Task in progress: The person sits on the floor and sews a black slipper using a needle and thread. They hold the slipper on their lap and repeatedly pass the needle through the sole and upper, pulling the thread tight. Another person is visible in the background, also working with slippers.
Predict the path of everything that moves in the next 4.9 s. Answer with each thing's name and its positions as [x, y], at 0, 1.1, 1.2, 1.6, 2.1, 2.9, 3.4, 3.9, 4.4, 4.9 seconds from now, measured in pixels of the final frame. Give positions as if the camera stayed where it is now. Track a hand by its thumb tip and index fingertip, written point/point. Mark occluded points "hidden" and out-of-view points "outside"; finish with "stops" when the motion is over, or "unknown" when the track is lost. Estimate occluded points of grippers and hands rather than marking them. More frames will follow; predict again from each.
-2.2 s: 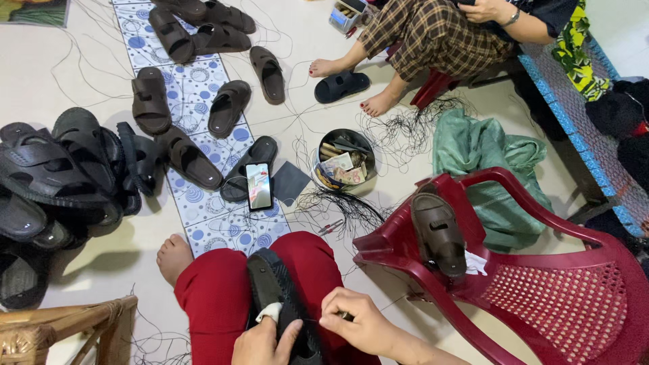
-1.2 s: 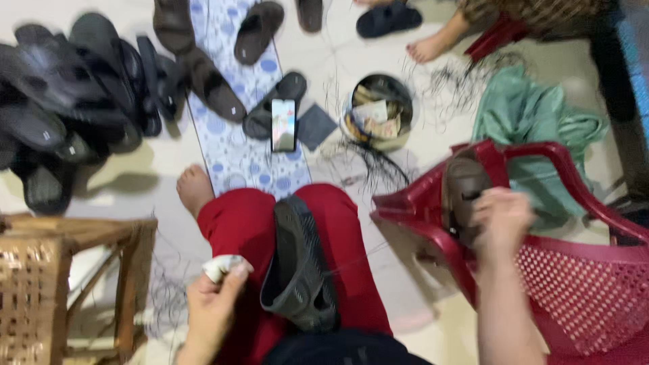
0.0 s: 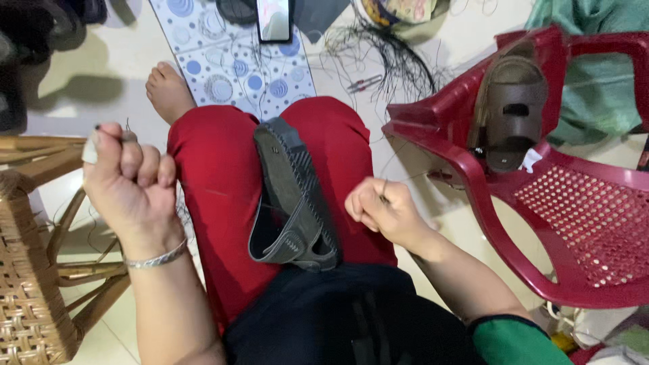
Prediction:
sewing needle with handle (awl): [383, 199] [316, 215] [326, 218] [334, 217] [412, 168] [310, 213] [330, 218] [367, 247] [367, 215] [647, 122]
black sewing thread: hidden [220, 210] [216, 209] hidden hidden [212, 197] [260, 205] [305, 212] [346, 219] [367, 201]
left hand: [99, 131]/[114, 131] [311, 291]/[278, 298] [301, 272]/[297, 258] [268, 268]/[273, 265] [237, 201]/[232, 180] [314, 247]/[275, 258] [291, 234]/[281, 246] [237, 193]/[228, 172] [228, 201]/[212, 176] [94, 185]/[81, 175]
right hand: [362, 191]/[361, 213] [350, 231]/[344, 223] [332, 228]/[333, 212] [329, 227]/[324, 205] [439, 190]/[415, 170] [338, 217]/[336, 224] [326, 226]/[321, 208] [378, 250]/[367, 249] [367, 207]/[355, 205] outside

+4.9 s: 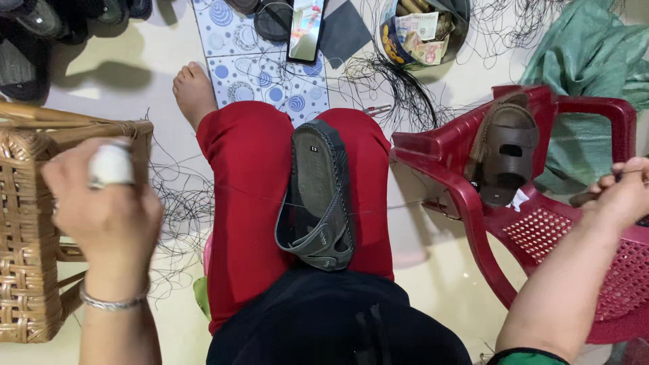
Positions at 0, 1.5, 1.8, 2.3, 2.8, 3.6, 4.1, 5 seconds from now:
black slipper: [317, 197] [317, 197] [317, 193] [317, 185] [318, 184] [329, 188] [300, 196] [340, 242]
sewing needle with handle (awl): [621, 174] [429, 180] [374, 216] [384, 214] [347, 219] [383, 214] [401, 202] [398, 218]
black sewing thread: [375, 210] [263, 189] [254, 200] [241, 217] [235, 216] [364, 217] [354, 209] [384, 189]
left hand: [131, 152]/[123, 141] [145, 165]/[161, 167] [313, 241]/[292, 255] [334, 312]/[318, 287] [331, 289]/[333, 259] [328, 224]/[317, 232] [269, 171]/[252, 142] [382, 175]/[351, 167]
right hand: [630, 164]/[634, 166] [422, 185]/[423, 150] [375, 229]/[351, 213] [387, 228]/[354, 211] [357, 217]/[355, 212] [396, 222]/[374, 204] [396, 206]/[388, 209] [394, 214]/[398, 222]

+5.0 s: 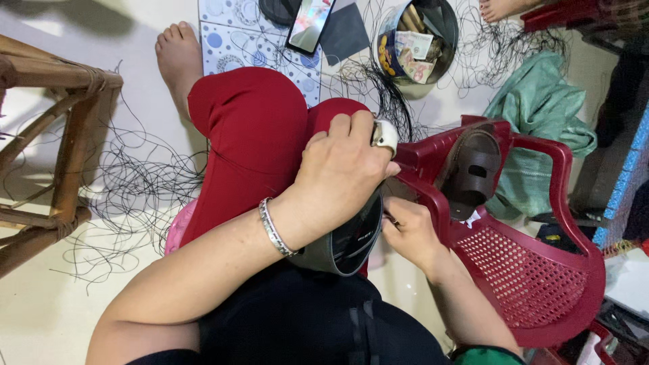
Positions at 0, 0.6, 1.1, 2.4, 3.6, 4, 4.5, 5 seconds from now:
black slipper: [350, 231] [343, 187] [332, 188] [332, 175] [330, 176] [326, 181] stops
sewing needle with handle (awl): [390, 218] [457, 186] hidden [377, 208] [354, 201] [415, 207] [368, 204] [554, 187]
black sewing thread: [390, 187] [399, 181] hidden hidden hidden [373, 199] [361, 201] [372, 197]
left hand: [395, 172]/[368, 160] [347, 198]/[325, 208] [272, 231]/[275, 242] [335, 233]/[296, 246] [329, 193]/[314, 200] [294, 178]/[299, 154] [276, 165]/[277, 152] [124, 105]/[122, 94]
right hand: [387, 214]/[390, 222] [462, 173]/[452, 184] [518, 199]/[529, 190] [377, 223]/[353, 202] [353, 208]/[352, 193] [418, 214]/[411, 209] [372, 199]/[363, 196] [547, 170]/[547, 175]

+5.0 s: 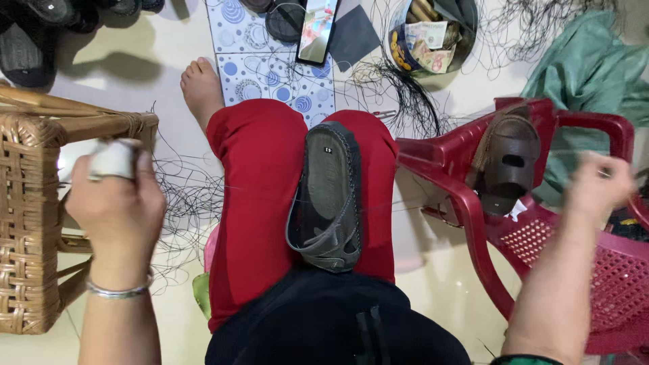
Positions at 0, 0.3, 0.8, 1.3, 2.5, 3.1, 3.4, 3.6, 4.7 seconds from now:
black slipper: [327, 198] [334, 195] [328, 190] [328, 190] [321, 187] [322, 182] [331, 189] stops
sewing needle with handle (awl): [602, 170] [548, 186] [403, 230] [446, 169] [353, 214] [377, 207] [372, 208] [457, 186] [384, 203]
black sewing thread: [380, 205] [383, 203] [388, 200] [394, 196] [242, 216] [251, 197] [255, 189] [375, 201] [251, 182]
left hand: [138, 152]/[135, 143] [323, 221]/[309, 192] [247, 162]/[277, 194] [194, 158]/[201, 150] [360, 308]/[308, 285] [335, 246]/[337, 245] [327, 225]/[327, 233] [326, 210]/[322, 181] [355, 232]/[358, 232]
right hand: [591, 152]/[592, 158] [601, 157]/[609, 143] [375, 235]/[365, 230] [434, 163]/[438, 141] [372, 215]/[360, 209] [371, 216]/[369, 193] [375, 212]/[363, 194] [450, 199]/[420, 166] [388, 206]/[385, 199]

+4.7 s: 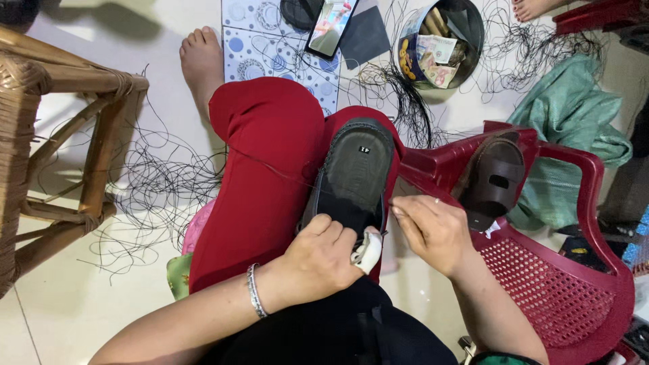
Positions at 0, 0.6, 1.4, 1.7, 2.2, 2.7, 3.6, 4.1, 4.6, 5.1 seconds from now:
black slipper: [351, 185] [335, 205] [345, 201] [346, 196] [326, 201] [317, 182] [271, 170] [282, 173] [309, 173] [312, 174]
sewing needle with handle (awl): [392, 207] [375, 214] [377, 212] [372, 213] [356, 219] [361, 210] [353, 198] [360, 200] stops
black sewing thread: [269, 167] [261, 179] hidden hidden hidden hidden hidden hidden hidden hidden
left hand: [369, 233]/[372, 233] [345, 254]/[331, 246] [347, 247]/[340, 220] [352, 244]/[340, 223] [332, 245]/[320, 228] [318, 229]/[295, 208] [226, 36]/[222, 33] [225, 32]/[221, 35] [313, 218]/[299, 201] [318, 220]/[297, 206]
right hand: [396, 211]/[394, 203] [380, 214]/[375, 209] [378, 215]/[379, 213] [373, 211]/[375, 211] [363, 213]/[364, 215] [368, 212]/[371, 213] [361, 195]/[364, 199] [368, 198]/[370, 200] stops

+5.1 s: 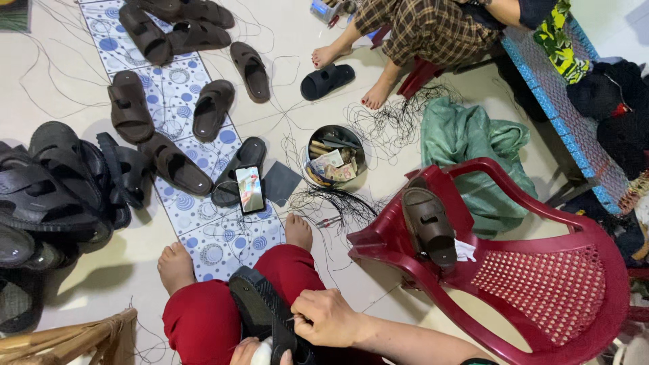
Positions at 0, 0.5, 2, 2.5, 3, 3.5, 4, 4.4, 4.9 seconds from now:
sewing needle with handle (awl): [298, 318] [298, 312] [325, 316] [312, 309] [322, 294] [320, 316] [294, 320] [296, 324] [326, 316]
left hand: [287, 349]/[269, 346] [264, 335]/[257, 326] [207, 326]/[195, 326] [135, 316]/[152, 318] [226, 362]/[236, 362] outside [259, 356]/[257, 363] [276, 337]/[272, 330] [190, 332]/[183, 326]
right hand: [300, 313]/[301, 316] [295, 308]/[294, 308] [312, 326]/[301, 314] [298, 295]/[306, 315] [327, 300]/[309, 282] [328, 325]/[295, 317] [294, 331]/[288, 314] [308, 324]/[296, 312] [308, 327]/[316, 318]

